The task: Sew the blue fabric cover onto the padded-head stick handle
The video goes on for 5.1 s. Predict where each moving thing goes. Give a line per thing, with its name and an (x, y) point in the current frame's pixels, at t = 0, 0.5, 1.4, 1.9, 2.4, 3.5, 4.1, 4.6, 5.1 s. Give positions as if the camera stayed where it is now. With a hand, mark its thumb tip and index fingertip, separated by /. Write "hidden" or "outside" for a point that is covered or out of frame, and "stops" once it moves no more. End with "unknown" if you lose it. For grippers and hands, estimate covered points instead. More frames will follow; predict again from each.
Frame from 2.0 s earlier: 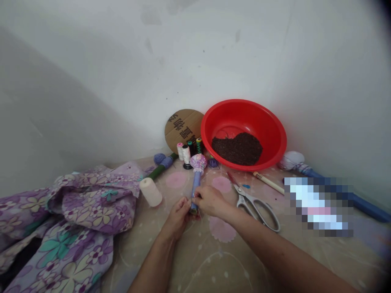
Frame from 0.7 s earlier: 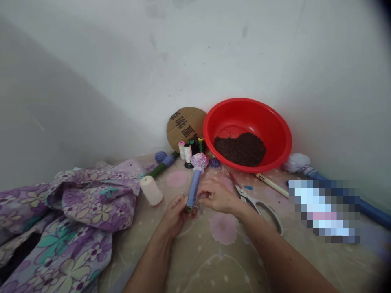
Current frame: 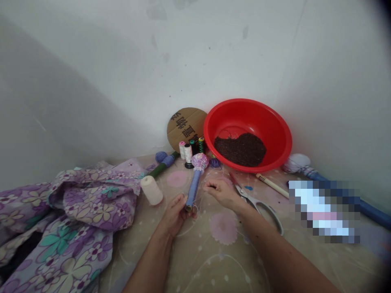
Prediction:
sewing needle with white thread: (206, 187) (197, 202) (226, 169) (231, 165) (197, 200) (202, 191) (212, 174) (192, 195) (191, 206)
right hand: (206, 188)/(206, 193) (200, 205)/(196, 202) (228, 170)/(226, 176) (234, 168)/(230, 167) (196, 203)/(194, 203) (203, 193)/(204, 199) (213, 179)/(210, 177) (195, 197)/(190, 201) (193, 211)/(187, 205)

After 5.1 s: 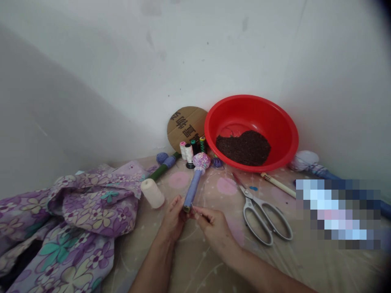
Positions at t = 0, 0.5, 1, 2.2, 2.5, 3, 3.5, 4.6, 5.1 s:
sewing needle with white thread: (193, 209) (193, 209) (193, 209) (194, 207) (195, 208) (197, 207) (198, 206) (198, 205) (198, 200)
right hand: (196, 215)/(189, 208) (195, 217)/(189, 208) (196, 216)/(187, 209) (198, 214)/(187, 208) (199, 212)/(189, 211) (198, 208)/(196, 210) (200, 208)/(197, 207) (200, 209)/(196, 203) (205, 204)/(191, 194)

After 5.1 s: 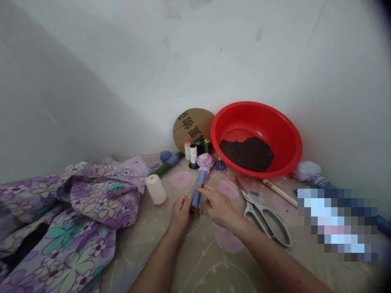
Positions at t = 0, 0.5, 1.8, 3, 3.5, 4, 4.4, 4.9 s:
blue-covered stick with floral padded head: (200, 184) (199, 183) (198, 178) (194, 181) (194, 181) (196, 183) (199, 178) (199, 176)
sewing needle with white thread: (201, 199) (196, 196) (187, 193) (216, 266) (245, 239) (202, 194) (188, 192) (186, 188)
left hand: (192, 196)/(192, 205) (192, 196)/(192, 203) (186, 193)/(185, 203) (181, 194)/(179, 199) (182, 194)/(180, 200) (185, 196)/(184, 202) stops
right hand: (208, 204)/(195, 193) (199, 197)/(192, 196) (188, 193)/(188, 194) (223, 270)/(209, 262) (251, 239)/(250, 241) (203, 198)/(196, 198) (187, 193)/(189, 195) (186, 189)/(187, 190)

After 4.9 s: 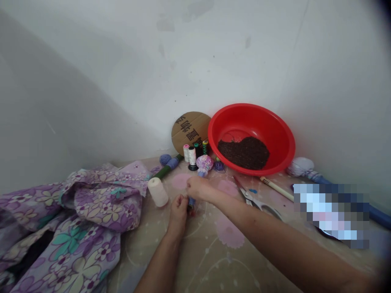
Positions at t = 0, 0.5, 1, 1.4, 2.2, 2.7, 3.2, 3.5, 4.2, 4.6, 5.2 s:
blue-covered stick with floral padded head: (199, 177) (197, 184) stops
sewing needle with white thread: (188, 189) (205, 145) (198, 189) (201, 192) (201, 189) (199, 194) (201, 181) (209, 166) (224, 149) (220, 148) (212, 160)
right hand: (187, 190)/(188, 190) (207, 145)/(206, 149) (198, 193)/(193, 188) (203, 195)/(201, 198) (200, 196)/(201, 197) (200, 195)/(201, 197) (201, 182)/(203, 185) (209, 166)/(212, 169) (215, 150)/(220, 153) (217, 147)/(218, 151) (211, 167)/(209, 166)

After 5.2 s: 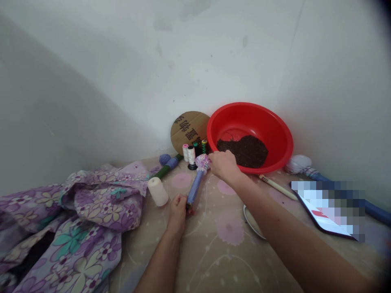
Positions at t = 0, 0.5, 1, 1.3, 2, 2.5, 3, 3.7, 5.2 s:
sewing needle with white thread: (211, 159) (195, 193) (197, 192) (198, 196) (199, 193) (204, 184) (215, 170) (215, 166) (205, 195)
right hand: (210, 165)/(208, 165) (198, 194)/(194, 196) (198, 192)/(197, 195) (198, 193)/(201, 200) (202, 194)/(201, 198) (204, 187)/(204, 191) (217, 174)/(213, 172) (218, 170)/(212, 167) (203, 196)/(198, 193)

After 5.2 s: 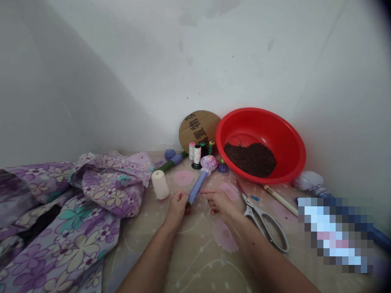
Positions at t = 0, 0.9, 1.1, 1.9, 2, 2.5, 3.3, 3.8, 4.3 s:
right hand: (204, 196)/(200, 193) (202, 188)/(200, 197) (205, 189)/(203, 184) (200, 198)/(201, 200) (200, 198)/(200, 199) (199, 197)/(198, 197) (197, 197)/(199, 199) (197, 197)/(199, 199) (200, 197)/(200, 199)

